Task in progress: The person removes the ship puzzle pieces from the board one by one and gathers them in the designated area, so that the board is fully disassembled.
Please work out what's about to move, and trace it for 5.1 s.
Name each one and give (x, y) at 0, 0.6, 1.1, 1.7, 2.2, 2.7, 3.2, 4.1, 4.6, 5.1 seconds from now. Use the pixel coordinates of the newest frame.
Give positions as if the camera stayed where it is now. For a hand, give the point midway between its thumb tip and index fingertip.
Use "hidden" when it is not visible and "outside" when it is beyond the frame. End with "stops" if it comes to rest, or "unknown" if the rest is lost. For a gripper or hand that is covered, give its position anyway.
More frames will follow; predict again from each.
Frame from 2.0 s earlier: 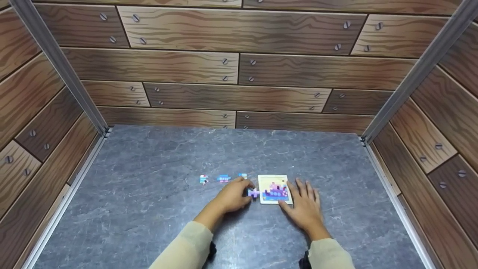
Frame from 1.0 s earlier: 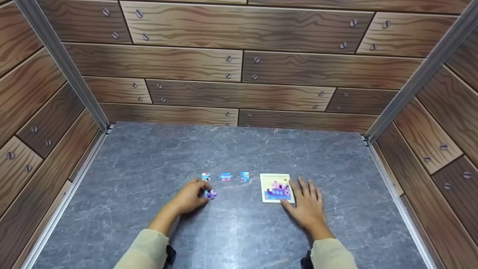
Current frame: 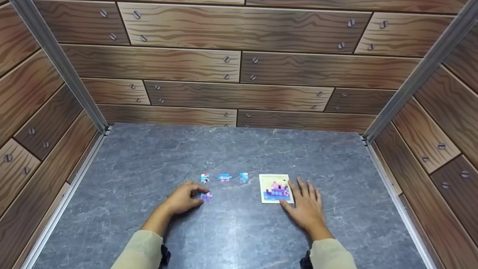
left hand: (214, 198) (215, 199) (213, 195) (260, 184) (279, 185) (280, 190) (280, 190) (281, 189) stops

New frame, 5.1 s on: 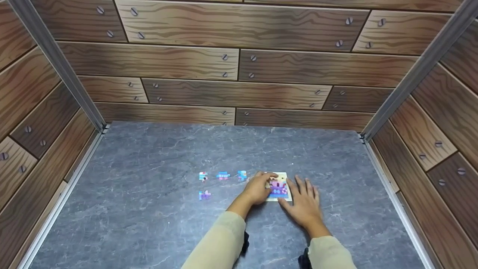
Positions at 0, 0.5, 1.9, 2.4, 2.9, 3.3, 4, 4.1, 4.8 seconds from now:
pink cross-shaped jigsaw piece: (276, 185) (276, 185) (274, 184) (272, 186) (250, 192) (232, 192) (223, 193) stops
left hand: (280, 185) (281, 187) (279, 185) (277, 189) (256, 192) (240, 193) (230, 194) stops

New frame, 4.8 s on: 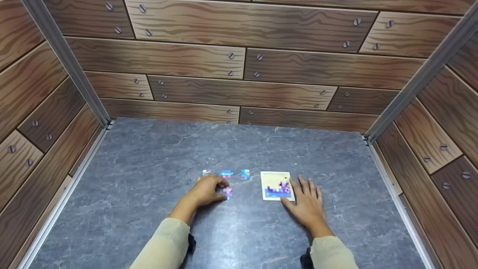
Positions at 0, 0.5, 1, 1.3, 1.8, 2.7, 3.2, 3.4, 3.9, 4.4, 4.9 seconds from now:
left hand: (235, 194) (240, 187) (270, 180) (281, 181) (286, 186) stops

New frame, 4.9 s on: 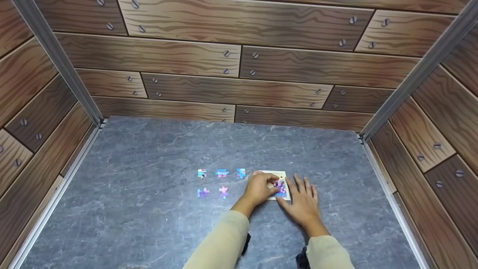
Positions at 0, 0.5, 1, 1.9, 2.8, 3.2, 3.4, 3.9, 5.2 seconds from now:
pink and purple jigsaw piece: (280, 184) (278, 182) (271, 179) (243, 192) (243, 194) (243, 194) (244, 194) hidden hidden
left hand: (284, 186) (283, 183) (276, 182) (250, 195) (248, 195) (248, 196) (249, 192) (267, 192) (272, 194)

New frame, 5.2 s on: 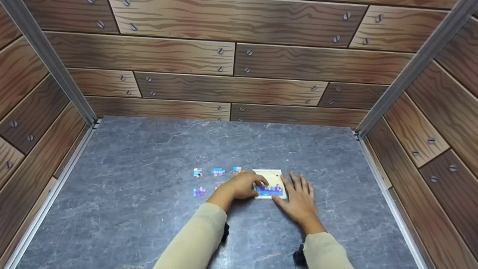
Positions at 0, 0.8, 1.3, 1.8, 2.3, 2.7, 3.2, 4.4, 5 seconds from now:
blue corner jigsaw piece: (261, 192) (260, 192) (260, 192) (260, 192) (259, 191) (259, 192) (260, 194) (217, 211) (198, 218)
left hand: (268, 192) (268, 193) (267, 192) (267, 192) (266, 193) (266, 194) (266, 196) (224, 210) (207, 220)

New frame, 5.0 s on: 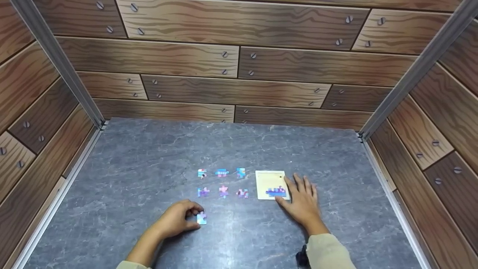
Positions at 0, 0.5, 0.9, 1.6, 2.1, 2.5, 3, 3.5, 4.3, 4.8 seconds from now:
left hand: (210, 220) (211, 220) (210, 220) (227, 200) (264, 189) (276, 188) (277, 193) stops

